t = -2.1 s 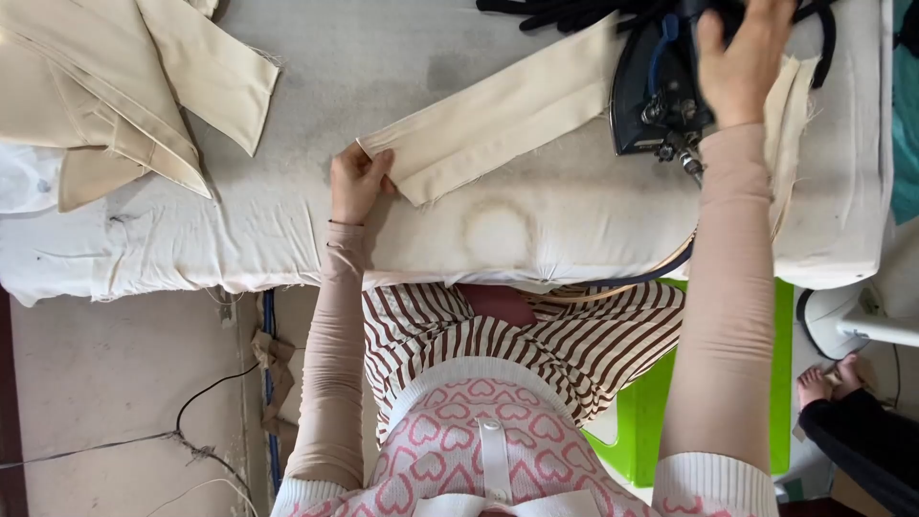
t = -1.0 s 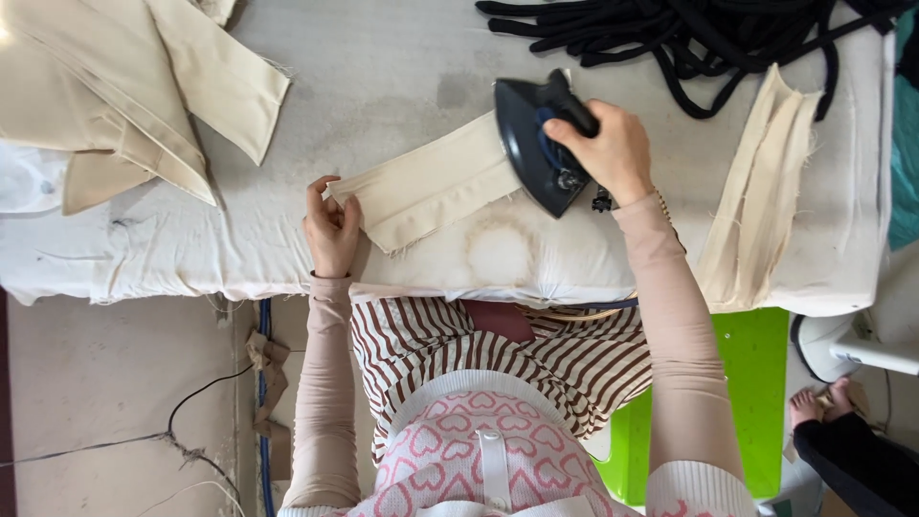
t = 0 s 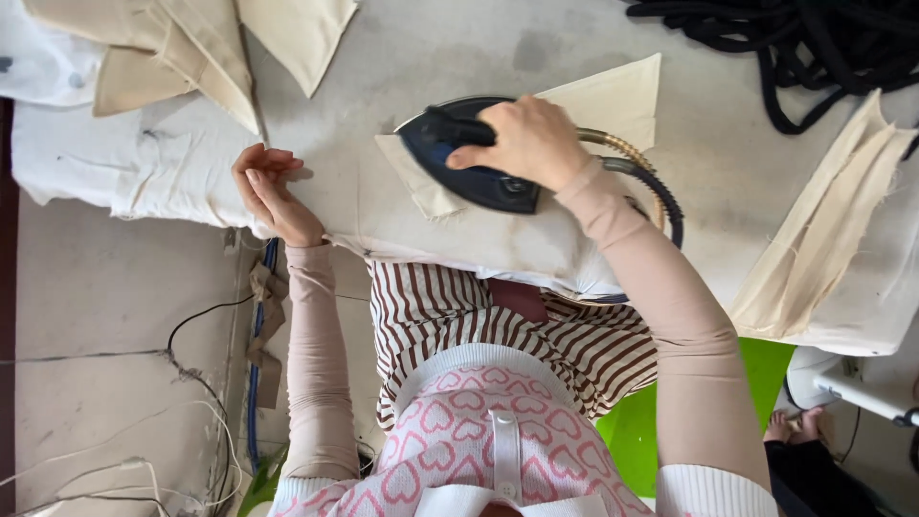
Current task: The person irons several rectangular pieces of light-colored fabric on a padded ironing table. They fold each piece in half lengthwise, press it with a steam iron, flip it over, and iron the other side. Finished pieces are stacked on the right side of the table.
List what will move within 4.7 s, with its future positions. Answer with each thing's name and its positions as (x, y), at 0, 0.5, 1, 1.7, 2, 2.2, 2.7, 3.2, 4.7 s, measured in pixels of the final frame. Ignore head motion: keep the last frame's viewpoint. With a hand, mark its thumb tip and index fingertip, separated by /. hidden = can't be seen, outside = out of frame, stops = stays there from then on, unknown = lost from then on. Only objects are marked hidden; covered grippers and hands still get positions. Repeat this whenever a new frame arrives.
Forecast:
black steam iron with blue tube: (471, 152) (466, 177) (738, 138) (771, 147) stops
cream rectangular fabric strip: (528, 136) (528, 136) (528, 136) (517, 162) (536, 164) (542, 166) (539, 168) (528, 165) (551, 178)
left hand: (244, 173)/(259, 146) (233, 181)/(256, 152) (392, 209)/(404, 180) (389, 170)/(394, 171) (364, 155)/(375, 146) (376, 157)/(376, 131) (404, 152)/(428, 155) (424, 155)/(424, 157) (492, 238)/(496, 245)
right hand: (442, 166)/(491, 153) (445, 191)/(484, 167) (769, 91)/(762, 133) (650, 141)/(649, 138) (685, 130)/(694, 124) (692, 131)/(697, 117) (657, 146)/(664, 145) (635, 151)/(641, 154) (552, 165)/(568, 130)

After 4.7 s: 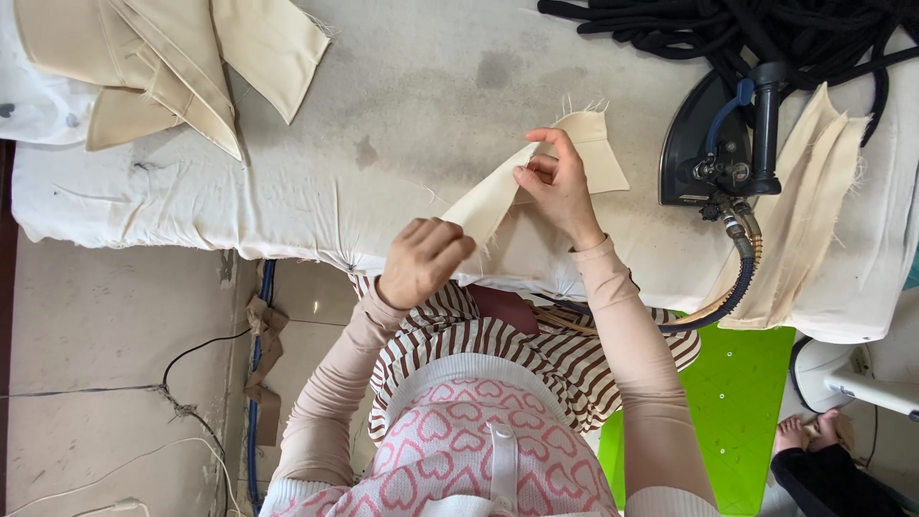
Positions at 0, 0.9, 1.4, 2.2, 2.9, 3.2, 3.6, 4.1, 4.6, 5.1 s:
cream rectangular fabric strip: (514, 180) (504, 196) (469, 222) (475, 229) (523, 251) (498, 246) (504, 220) (499, 211) (504, 199) (481, 177)
left hand: (465, 241)/(470, 247) (514, 296)/(513, 293) (427, 293)/(434, 289) (446, 252)/(476, 219) (510, 241)/(496, 229) (491, 236)/(471, 225) (454, 225)/(442, 219) (454, 214)/(447, 214) (422, 215)/(416, 195) (401, 169)/(401, 142)
right hand: (518, 170)/(529, 136) (526, 168)/(537, 149) (513, 181)/(503, 140) (487, 257)/(465, 209) (590, 256)/(581, 221) (581, 218)/(588, 215) (588, 202)/(597, 196) (583, 196)/(587, 195) (597, 181)/(590, 171) (536, 162)/(537, 123)

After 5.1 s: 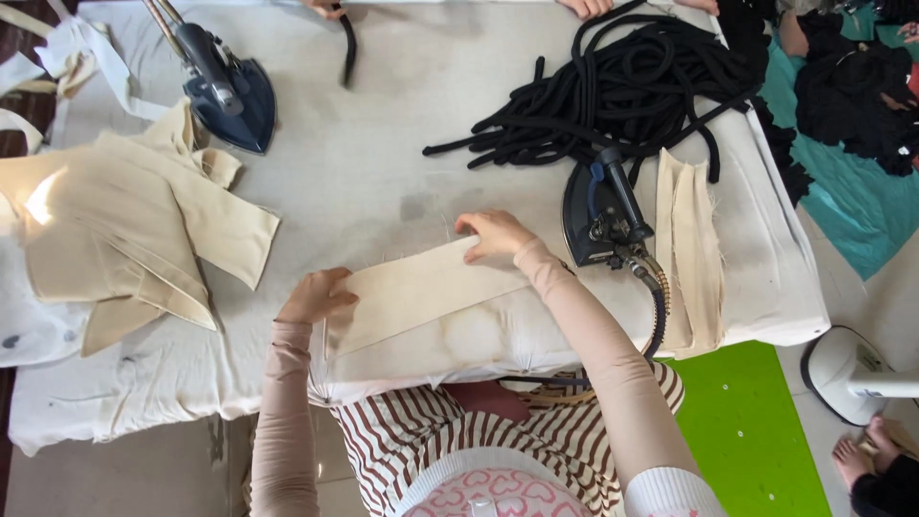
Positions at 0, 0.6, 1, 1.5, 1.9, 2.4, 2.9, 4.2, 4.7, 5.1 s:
cream rectangular fabric strip: (428, 287) (425, 279) (432, 272) (449, 267) (447, 270) (455, 267) (447, 280) (436, 291) stops
left hand: (357, 300)/(354, 277) (345, 287)/(337, 273) (409, 269)/(406, 240) (440, 253)/(436, 234) (435, 247)/(432, 246) (440, 253)/(437, 241) (442, 265)/(445, 267) (476, 270)/(479, 247) (479, 265)/(494, 244) (479, 263)/(493, 244)
right hand: (466, 263)/(458, 233) (465, 249)/(458, 231) (467, 248)/(456, 231) (485, 238)/(485, 225) (488, 232)/(489, 226) (489, 239)/(480, 216) (499, 238)/(496, 236) (521, 235)/(515, 235) (523, 241)/(515, 233) (604, 174)/(627, 179)

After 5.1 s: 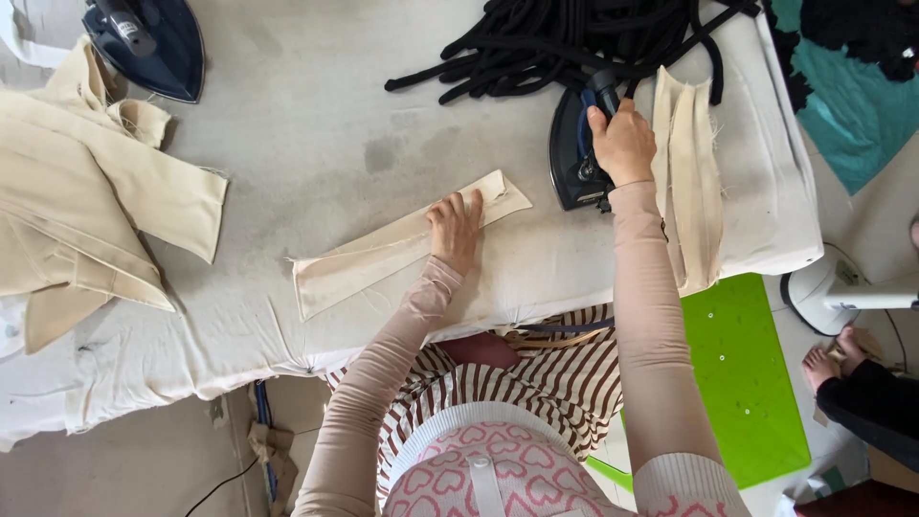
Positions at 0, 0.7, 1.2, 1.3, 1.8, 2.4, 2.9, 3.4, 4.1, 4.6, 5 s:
black steam iron with blue tube: (592, 146) (520, 193) (488, 195) (489, 195) (493, 192) (431, 227) (324, 258) (322, 257) (387, 235) (450, 218) (540, 172)
cream rectangular fabric strip: (409, 244) (406, 248) (398, 243) (390, 246) (388, 246) (370, 254) (405, 239) stops
left hand: (459, 215)/(473, 193) (463, 213)/(456, 200) (308, 253)/(316, 261) (302, 259)/(311, 267) (302, 277)/(306, 271) (303, 287)/(305, 279) (243, 333)/(266, 321) (181, 422)/(187, 408) (202, 406)/(202, 390) (222, 384)/(232, 364) (268, 331)/(281, 308)
right hand: (595, 106)/(620, 109) (505, 168)/(556, 178) (478, 175)/(515, 177) (480, 176)/(518, 175) (486, 175)/(533, 177) (420, 238)/(451, 217) (306, 280)/(349, 247) (289, 290)/(335, 261) (349, 244)/(395, 224) (423, 207)/(463, 206) (532, 140)/(568, 157)

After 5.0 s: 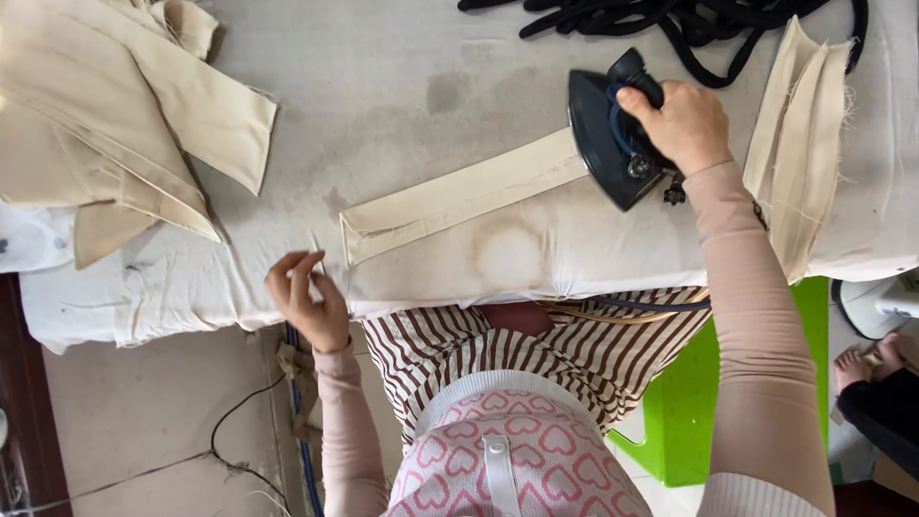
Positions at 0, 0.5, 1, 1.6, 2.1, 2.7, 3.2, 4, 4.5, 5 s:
black steam iron with blue tube: (620, 132) (604, 144) (500, 178) (381, 213) (534, 164) (648, 105) (656, 117) stops
cream rectangular fabric strip: (474, 191) (474, 191) (474, 191) (474, 191) (474, 191) (475, 196) (534, 309) outside (765, 173) (776, 181)
left hand: (309, 274)/(323, 253) (291, 271)/(297, 254) (283, 277)/(286, 269) (254, 312)/(249, 308) (284, 286)/(291, 271) (367, 254)/(365, 249) (588, 427)/(590, 417) (444, 256)/(445, 248) (452, 259)/(453, 251) (454, 259)/(457, 252)
right hand: (618, 92)/(655, 117) (605, 126)/(635, 145) (477, 184)/(520, 172) (325, 247)/(380, 216) (502, 132)/(546, 145) (653, 70)/(681, 44) (550, 277)/(491, 269) outside (789, 186)/(830, 157) (636, 82)/(695, 42)

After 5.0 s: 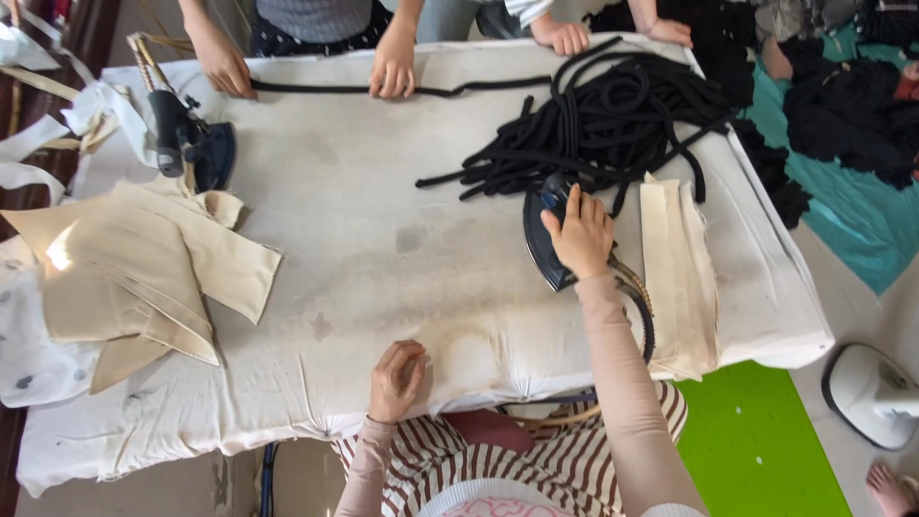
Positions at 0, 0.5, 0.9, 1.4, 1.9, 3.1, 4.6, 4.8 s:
black steam iron with blue tube: (560, 233) (585, 223) (606, 220) stops
left hand: (422, 357)/(424, 351) (413, 360)/(416, 354) (272, 321)/(274, 314) (273, 236)/(226, 222) (293, 250)/(264, 229) (312, 334)/(280, 313) (317, 326)/(288, 313) (359, 321)/(330, 296)
right hand: (542, 213)/(575, 186) (571, 204)/(611, 178) (544, 240)/(573, 205) (518, 311)/(536, 276) (516, 309)/(532, 272) (512, 307)/(534, 274) (510, 315)/(529, 282) (494, 332)/(504, 299)

